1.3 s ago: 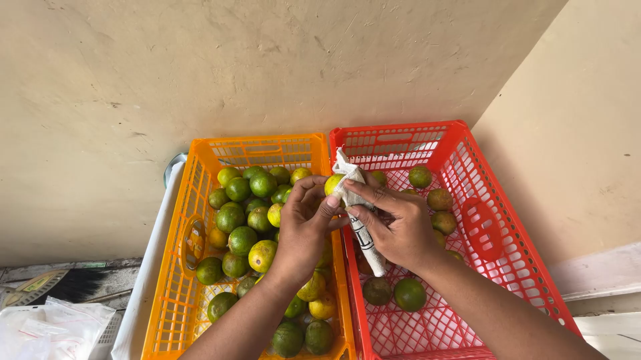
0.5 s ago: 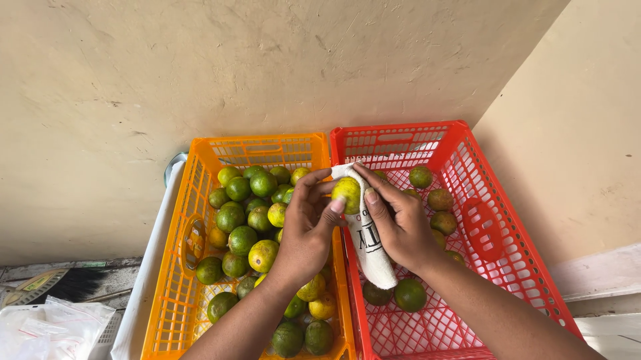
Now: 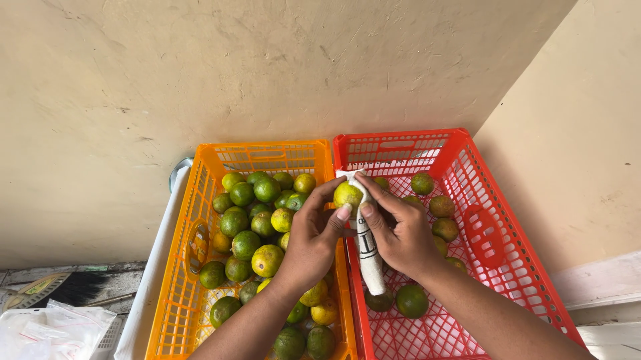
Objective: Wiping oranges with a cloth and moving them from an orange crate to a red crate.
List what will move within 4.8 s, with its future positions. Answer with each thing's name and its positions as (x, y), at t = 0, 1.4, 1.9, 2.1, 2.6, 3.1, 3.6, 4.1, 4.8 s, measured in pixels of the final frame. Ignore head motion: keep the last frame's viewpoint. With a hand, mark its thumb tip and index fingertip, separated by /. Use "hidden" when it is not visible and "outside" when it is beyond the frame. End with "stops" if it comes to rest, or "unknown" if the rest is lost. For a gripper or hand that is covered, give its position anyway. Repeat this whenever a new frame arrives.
left hand: (346, 205)/(346, 178) (347, 205)/(341, 178) (340, 204)/(341, 181) (344, 207)/(342, 188) (348, 208)/(343, 184) (338, 200)/(347, 181) (345, 202)/(347, 189) (327, 195)/(344, 185) (327, 195)/(345, 191)
right hand: (367, 209)/(357, 179) (366, 203)/(355, 173) (365, 217)/(358, 187) (363, 217)/(352, 191) (364, 212)/(351, 187) (360, 220)/(353, 192) (357, 217)/(349, 190) (361, 220)/(350, 196) (361, 209)/(353, 182)

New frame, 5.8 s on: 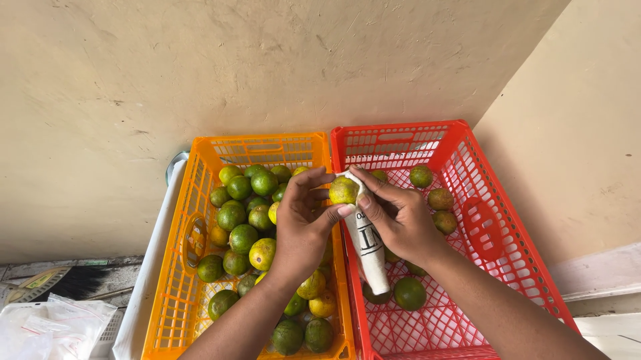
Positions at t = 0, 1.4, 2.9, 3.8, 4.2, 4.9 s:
white cloth with black lettering: (369, 235) (365, 225) (373, 224) (390, 205) (387, 192) (434, 132)
yellow-green orange: (344, 191) (342, 187) (341, 188) (315, 188) (314, 177) (314, 177)
left hand: (348, 203)/(325, 169) (343, 200)/(333, 171) (346, 202)/(333, 169) (313, 197)/(301, 176) (308, 189)/(299, 184) (330, 190)/(320, 189)
right hand: (363, 201)/(350, 174) (363, 203)/(348, 179) (364, 198)/(344, 181) (400, 170)/(385, 153) (388, 191)/(381, 143) (444, 162)/(436, 146)

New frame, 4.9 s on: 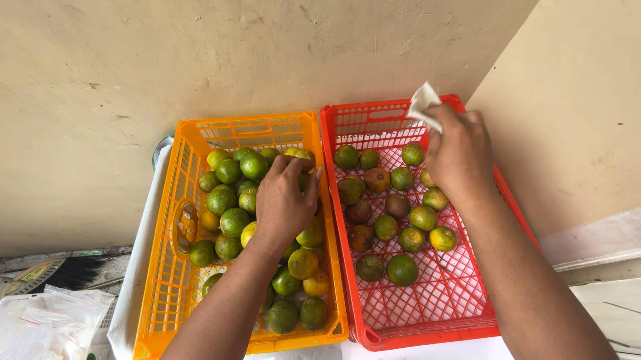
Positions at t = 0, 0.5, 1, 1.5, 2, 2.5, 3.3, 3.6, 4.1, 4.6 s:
white cloth with black lettering: (425, 106) (384, 190) (382, 192) (375, 196) (402, 183) (403, 183) (381, 204) (368, 192) (348, 176) (356, 204)
green orange with yellow-brown patches: hidden hidden hidden hidden hidden hidden (352, 184) (345, 173) (331, 172) (334, 177)
left hand: (320, 169)/(310, 168) (322, 169)/(314, 168) (326, 174)/(318, 172) (329, 176)/(320, 173) (327, 178)/(320, 173) (330, 179)/(322, 174) (359, 201)/(352, 166) (350, 186)/(338, 161) (340, 177)/(326, 159) (349, 194)/(330, 171)
right hand: (435, 137)/(427, 120) (386, 225)/(386, 214) (392, 217)/(387, 209) (394, 215)/(387, 217) (407, 227)/(394, 221) (393, 243)/(389, 220) (350, 182)/(357, 193) (361, 160)/(350, 169) (367, 173)/(346, 155) (354, 179)/(341, 148)

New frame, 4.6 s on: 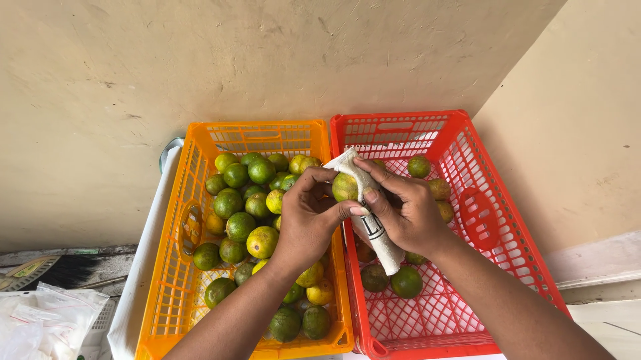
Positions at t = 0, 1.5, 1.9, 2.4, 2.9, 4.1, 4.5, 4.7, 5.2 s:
green orange with yellow-brown patches: (347, 187) (337, 174) (336, 175) (340, 178) (332, 174) (347, 181) (348, 183) (344, 183) (349, 182)
left hand: (360, 204)/(341, 180) (329, 178)/(332, 152) (343, 184)/(334, 153) (344, 188)/(339, 157) (326, 177)/(326, 158) (346, 188)/(341, 160) (346, 189)/(344, 161) (338, 184)/(341, 158) (347, 192)/(342, 160)

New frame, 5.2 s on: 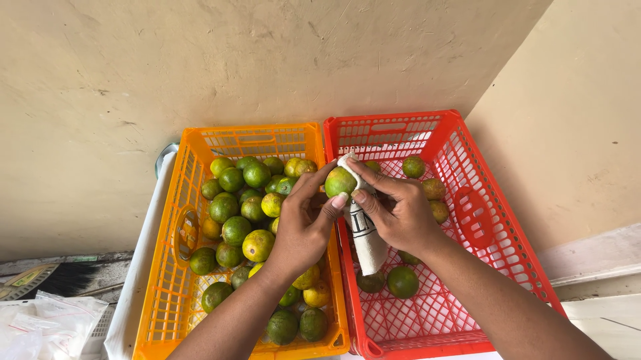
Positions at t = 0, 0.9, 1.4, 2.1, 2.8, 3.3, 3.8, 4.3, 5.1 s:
left hand: (339, 194)/(333, 162) (330, 185)/(329, 172) (333, 186)/(332, 164) (325, 184)/(329, 175) (343, 195)/(337, 169) (330, 181)/(335, 177) (319, 174)/(332, 178) (346, 195)/(338, 165) (318, 177)/(327, 180)
right hand: (357, 193)/(348, 163) (354, 204)/(348, 174) (352, 195)/(346, 165) (352, 205)/(347, 174) (355, 195)/(350, 166) (345, 204)/(336, 172) (340, 210)/(330, 177) (361, 186)/(348, 153) (343, 208)/(334, 172)

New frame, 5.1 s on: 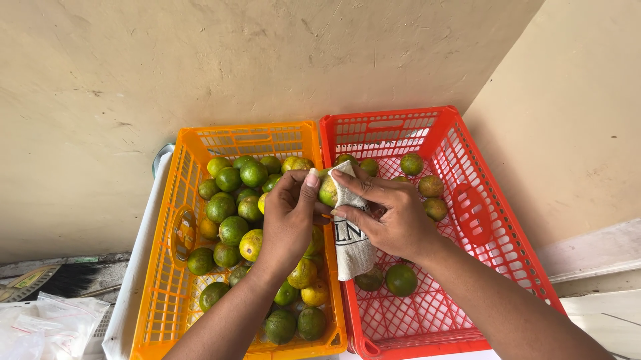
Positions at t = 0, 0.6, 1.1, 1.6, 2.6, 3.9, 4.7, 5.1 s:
white cloth with black lettering: (352, 224) (352, 221) (352, 222) (358, 229) (358, 225) (351, 228) (358, 231) (362, 235)
green orange with yellow-brown patches: (332, 189) (328, 180) (330, 183) (336, 185) (333, 183) (334, 200) (336, 207) (338, 200)
left hand: (313, 176)/(323, 179) (317, 180)/(321, 172) (321, 186)/(324, 159) (327, 190)/(336, 158) (334, 188)/(330, 169) (327, 177)/(319, 212) (337, 182)/(322, 211) (337, 182)/(330, 200)
right hand: (338, 207)/(328, 171) (342, 204)/(331, 171) (337, 207)/(329, 172) (354, 202)/(346, 166) (348, 195)/(337, 162) (335, 221)/(328, 173) (333, 228)/(329, 178) (341, 223)/(336, 178)

